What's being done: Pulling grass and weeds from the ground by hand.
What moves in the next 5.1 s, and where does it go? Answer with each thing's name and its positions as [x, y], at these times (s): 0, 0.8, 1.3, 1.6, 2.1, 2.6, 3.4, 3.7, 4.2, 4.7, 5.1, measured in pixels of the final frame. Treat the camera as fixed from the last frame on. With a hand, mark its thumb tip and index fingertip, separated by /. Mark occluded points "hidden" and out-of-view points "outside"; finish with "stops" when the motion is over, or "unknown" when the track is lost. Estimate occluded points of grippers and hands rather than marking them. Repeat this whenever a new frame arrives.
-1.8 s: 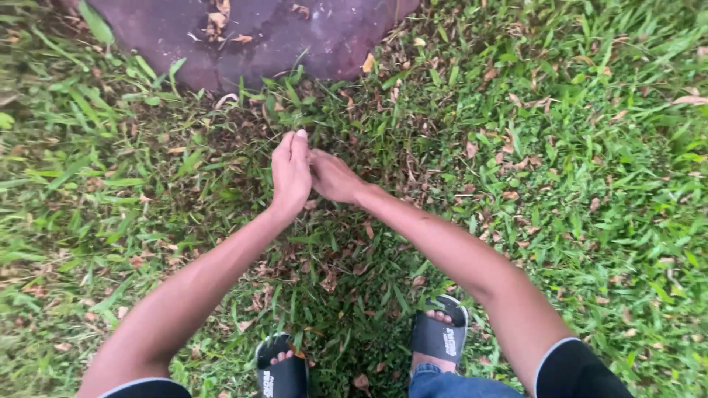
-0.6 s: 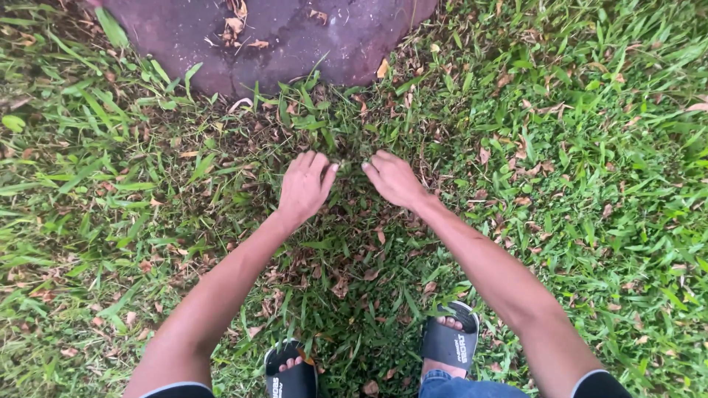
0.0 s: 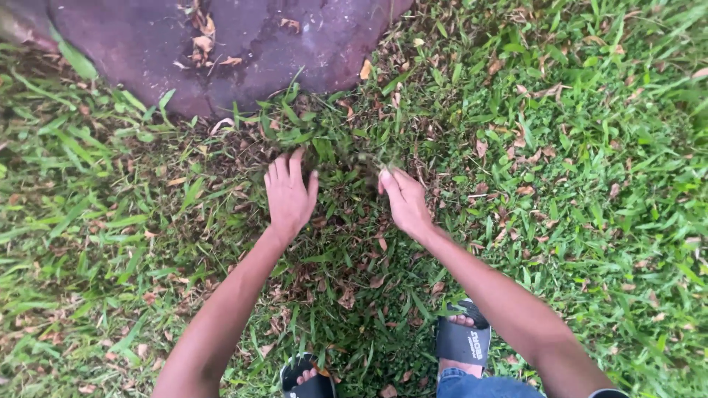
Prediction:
bunch of grass and weeds: [382, 167] [501, 147] [457, 149] [457, 148] [499, 192] [444, 178] [555, 209] [530, 219] [534, 194] [525, 188] [576, 200]
left hand: [316, 173]/[300, 150] [396, 179]/[391, 143] [425, 180]/[427, 142] [425, 191]/[424, 144] [426, 181]/[424, 147] [427, 175]/[421, 174] [419, 185]/[416, 175] [483, 204]/[500, 168] [504, 174]/[502, 183] [506, 202]/[515, 167] [490, 220]/[505, 179]
right hand: [387, 172]/[384, 190] [492, 145]/[491, 158] [453, 148]/[452, 154] [449, 146]/[451, 151] [488, 185]/[478, 191] [438, 183]/[449, 162] [545, 208]/[534, 206] [518, 216]/[509, 219] [524, 206]/[546, 181] [541, 174]/[519, 187] [570, 191]/[557, 188]

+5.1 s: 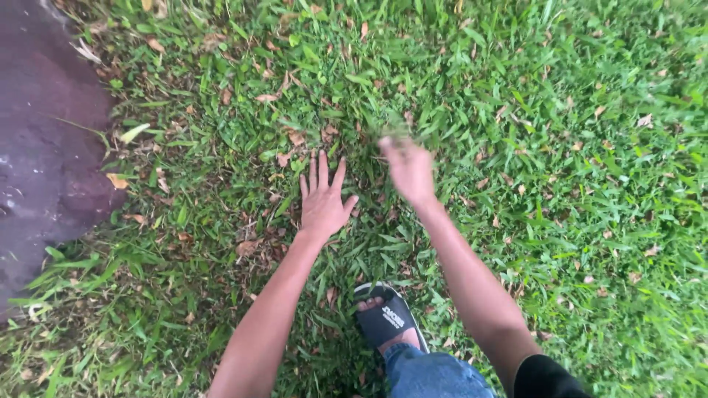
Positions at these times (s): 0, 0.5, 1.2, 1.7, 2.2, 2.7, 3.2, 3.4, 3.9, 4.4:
bunch of grass and weeds: [403, 142] [348, 140] [406, 186] [405, 163] [363, 145] [363, 151] [362, 153] [361, 152] [363, 146] [358, 152]
left hand: [357, 201]/[342, 160] [355, 207]/[342, 164] [355, 175]/[344, 139] [349, 173]/[344, 175] [326, 153]/[334, 124] [328, 140]/[318, 125] [331, 153]/[323, 155] [337, 155]/[329, 159] [335, 162]/[333, 174] [300, 179]/[293, 182]
right hand: [389, 140]/[384, 139] [337, 139]/[351, 139] [395, 190]/[391, 196] [400, 167]/[394, 164] [347, 169]/[358, 139] [344, 175]/[363, 144] [344, 178]/[362, 148] [343, 179]/[361, 146] [343, 173]/[363, 142] [342, 165]/[354, 161]

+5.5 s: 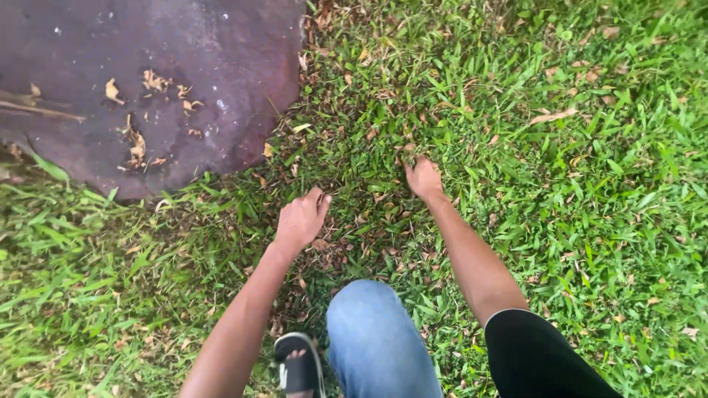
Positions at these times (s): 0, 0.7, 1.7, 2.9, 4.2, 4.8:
bunch of grass and weeds: [414, 157] [442, 185] [403, 227] [416, 248] [367, 189] [353, 199]
left hand: [328, 198]/[317, 200] [354, 180]/[346, 179] [379, 233]/[371, 236] [398, 251]/[393, 244] [323, 187]/[311, 187] [321, 207]/[314, 210]
right hand: [406, 164]/[419, 162] [427, 192]/[439, 205] [421, 248]/[408, 237] [411, 231]/[418, 258] [366, 201]/[370, 201] [345, 208]/[347, 207]

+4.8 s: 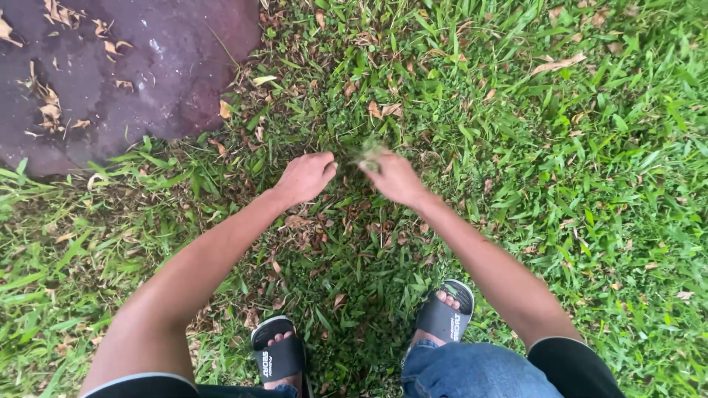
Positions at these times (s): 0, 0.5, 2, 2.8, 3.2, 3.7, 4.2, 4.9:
bunch of grass and weeds: [370, 156] [359, 154] [401, 137] [392, 134] [370, 153] [388, 157] [366, 152] [349, 172]
left hand: [335, 166]/[326, 171] [309, 147]/[311, 153] [326, 138]/[316, 137] [351, 174]/[345, 180] [344, 140]/[334, 133] [346, 149]/[338, 153] [322, 151]/[313, 141] [335, 183]/[327, 182]
right hand: [363, 166]/[362, 165] [355, 159]/[356, 167] [389, 143]/[383, 144] [381, 143]/[380, 142] [365, 169]/[368, 158] [373, 166]/[373, 160] [365, 163]/[367, 161] [341, 191]/[349, 168]

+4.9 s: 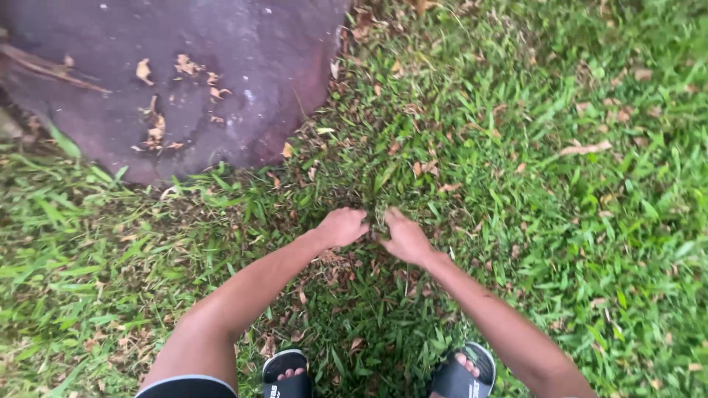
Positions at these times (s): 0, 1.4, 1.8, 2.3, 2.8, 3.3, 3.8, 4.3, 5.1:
bunch of grass and weeds: [382, 218] [455, 198] [476, 191] [475, 194] [465, 217] [498, 167] [469, 149] [488, 177] [478, 180]
long dry brown leaf: [584, 148] [584, 148] [584, 148] [584, 148] [584, 148] [584, 148] [584, 148] [535, 144] [527, 151]
left hand: [366, 226]/[358, 223] [373, 209]/[362, 226] [430, 226]/[423, 203] [437, 200]/[434, 207] [449, 196]/[440, 200] [459, 206]/[455, 202] [441, 200]/[441, 194] [450, 159]/[465, 147] [447, 161]/[447, 153]
right hand: [372, 234]/[382, 214] [445, 195]/[444, 200] [462, 190]/[461, 188] [462, 204]/[460, 196] [453, 223]/[457, 220] [496, 182]/[499, 164] [451, 163]/[466, 153] [471, 191]/[469, 187] [461, 201]/[470, 201]

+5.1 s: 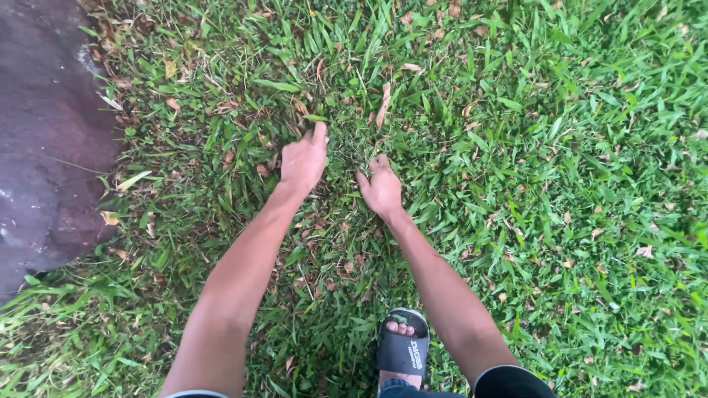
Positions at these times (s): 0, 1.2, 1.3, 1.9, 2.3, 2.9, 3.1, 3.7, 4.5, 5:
bunch of grass and weeds: [365, 144] [366, 145] [367, 147] [369, 151] [370, 149] [374, 144] [372, 142] [335, 125] [357, 165] [322, 106]
long dry brown leaf: [384, 104] [384, 104] [384, 104] [384, 104] [384, 104] [384, 104] [384, 104] [384, 104] [348, 123] hidden
left hand: [322, 141]/[318, 131] [350, 177]/[346, 180] [359, 188]/[353, 188] [339, 112]/[338, 101] [356, 150]/[345, 150] [339, 163]/[331, 168] [326, 178]/[321, 184] [317, 183]/[308, 182] [317, 162]/[306, 133] [330, 191]/[324, 198]
right hand: [358, 174]/[367, 168] [358, 176]/[366, 169] [359, 174]/[364, 166] [357, 172]/[371, 164] [362, 173]/[368, 165] [367, 169]/[367, 160] [365, 166]/[367, 160] [321, 141]/[340, 140] [348, 185]/[348, 180] [317, 129]/[317, 115]

